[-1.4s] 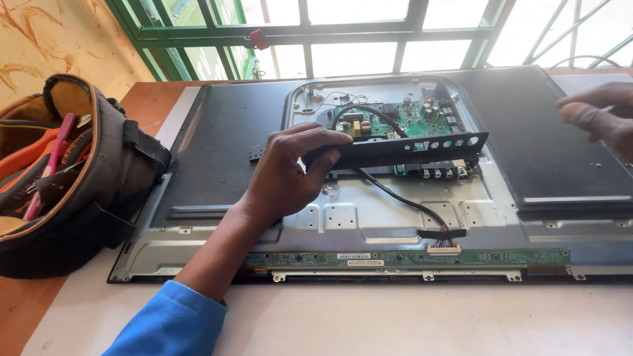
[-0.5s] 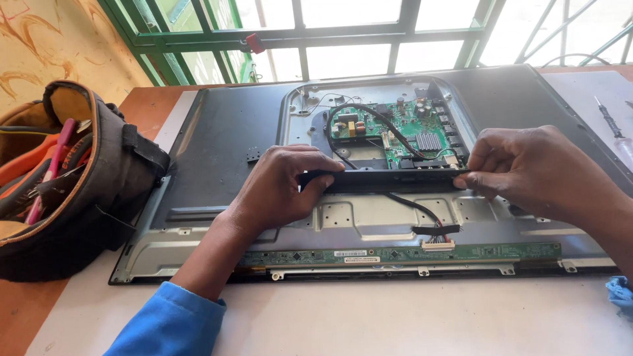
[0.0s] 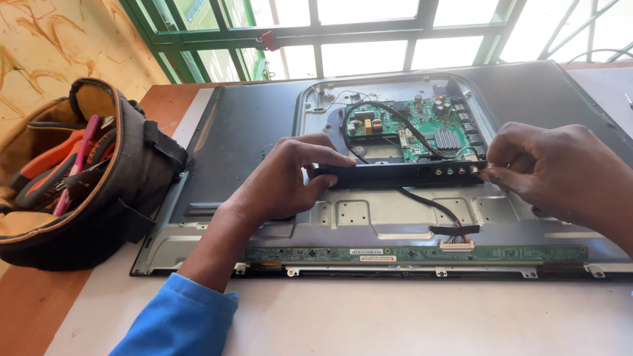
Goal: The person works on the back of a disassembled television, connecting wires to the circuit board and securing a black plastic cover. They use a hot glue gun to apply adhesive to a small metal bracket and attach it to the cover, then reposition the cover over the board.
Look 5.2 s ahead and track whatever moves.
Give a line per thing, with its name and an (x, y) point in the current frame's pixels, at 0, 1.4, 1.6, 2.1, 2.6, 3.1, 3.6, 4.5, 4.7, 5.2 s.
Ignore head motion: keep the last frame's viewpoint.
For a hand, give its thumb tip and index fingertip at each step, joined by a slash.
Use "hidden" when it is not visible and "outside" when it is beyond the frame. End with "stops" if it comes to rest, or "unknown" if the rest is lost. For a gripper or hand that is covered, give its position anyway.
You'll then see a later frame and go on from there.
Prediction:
left hand: (334, 179)/(356, 168) (332, 182)/(358, 164) (337, 185)/(346, 188) (327, 187)/(348, 190) (321, 186)/(336, 185) (316, 183)/(331, 173) (384, 204)/(407, 196) (479, 229)/(466, 178) stops
right hand: (488, 178)/(496, 169) (485, 179)/(483, 164) stops

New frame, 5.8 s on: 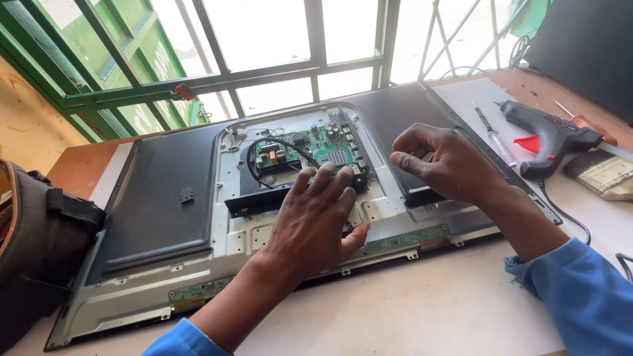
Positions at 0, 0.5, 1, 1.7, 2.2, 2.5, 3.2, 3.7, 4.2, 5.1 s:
black plastic port cover strip: (283, 197) (294, 195) (294, 195) (294, 195) (268, 204) (269, 203) (266, 202) (261, 204) (257, 202) (257, 200)
grey hot glue gun with red trigger: (546, 128) (546, 128) (554, 128) (528, 89) (441, 155) (453, 175) (464, 203) (462, 203) (463, 206) (449, 228)
left hand: (368, 228)/(345, 203) (438, 150)/(445, 131) (552, 168)/(541, 152) (546, 163)/(526, 135) (348, 190)/(373, 175) (349, 187)/(370, 179) (339, 188)/(361, 186) (340, 186)/(367, 184) (345, 185)/(368, 181) (343, 181)/(369, 179)
right hand: (393, 159)/(397, 160) (444, 138)/(436, 130) (575, 150)/(562, 164) (525, 88)/(526, 93) (453, 150)/(430, 142) (469, 176)/(437, 178) (474, 200)/(446, 205) (473, 200)/(442, 205) (472, 204)/(440, 211) (450, 225)/(440, 229)

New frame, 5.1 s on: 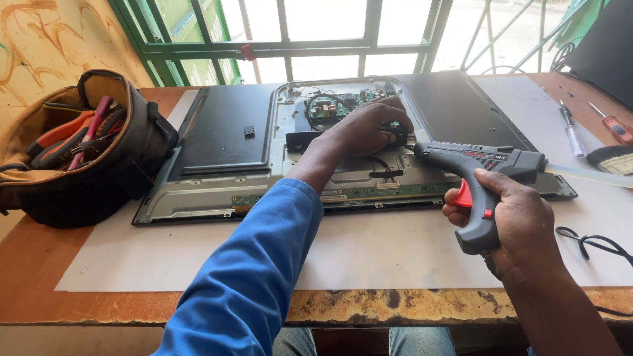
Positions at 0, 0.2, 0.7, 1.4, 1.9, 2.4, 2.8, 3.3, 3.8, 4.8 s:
grey hot glue gun with red trigger: (482, 170) (479, 171) (467, 172) (473, 174) (475, 174) (485, 172) (481, 171) stops
right hand: (481, 171)/(471, 177) (478, 172)/(468, 179) (461, 178)/(444, 192) (466, 183)/(444, 194) (477, 182)/(449, 185) (490, 183)/(461, 183) (485, 178)/(460, 186) (477, 176)/(461, 191) (477, 177)/(463, 194) (483, 176)/(456, 180)

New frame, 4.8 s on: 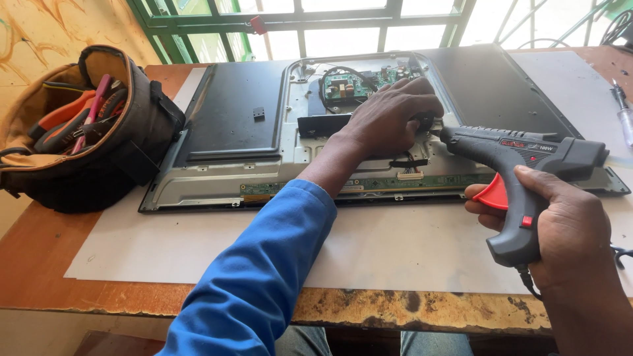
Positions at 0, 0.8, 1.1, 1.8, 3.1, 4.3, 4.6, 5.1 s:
grey hot glue gun with red trigger: (520, 160) (520, 161) (523, 159) (513, 158) (522, 154) (530, 154) (528, 152) (532, 149)
right hand: (525, 169)/(489, 172) (526, 172)/(490, 176) (531, 172)/(495, 176) (518, 168)/(487, 176) (527, 164)/(499, 165) (532, 158)/(505, 174) (529, 158)/(510, 167) (535, 155)/(510, 166)

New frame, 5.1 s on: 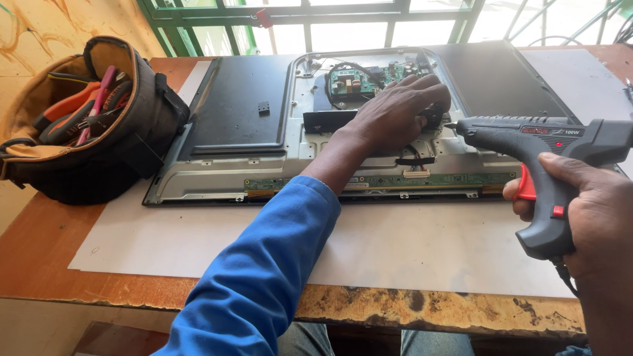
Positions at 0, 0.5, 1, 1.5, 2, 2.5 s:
grey hot glue gun with red trigger: (545, 147) (546, 146) (554, 143) (558, 144) (557, 148) (568, 141)
left hand: (415, 121)/(442, 113) (418, 120)/(443, 113) (408, 120)/(437, 111) (405, 120)/(443, 101) (412, 124)/(440, 102) (436, 106)/(470, 83)
right hand: (548, 154)/(522, 165) (549, 154)/(520, 164) (558, 151)/(519, 156) (562, 149)/(518, 155) (562, 153)/(520, 158) (583, 152)/(532, 153)

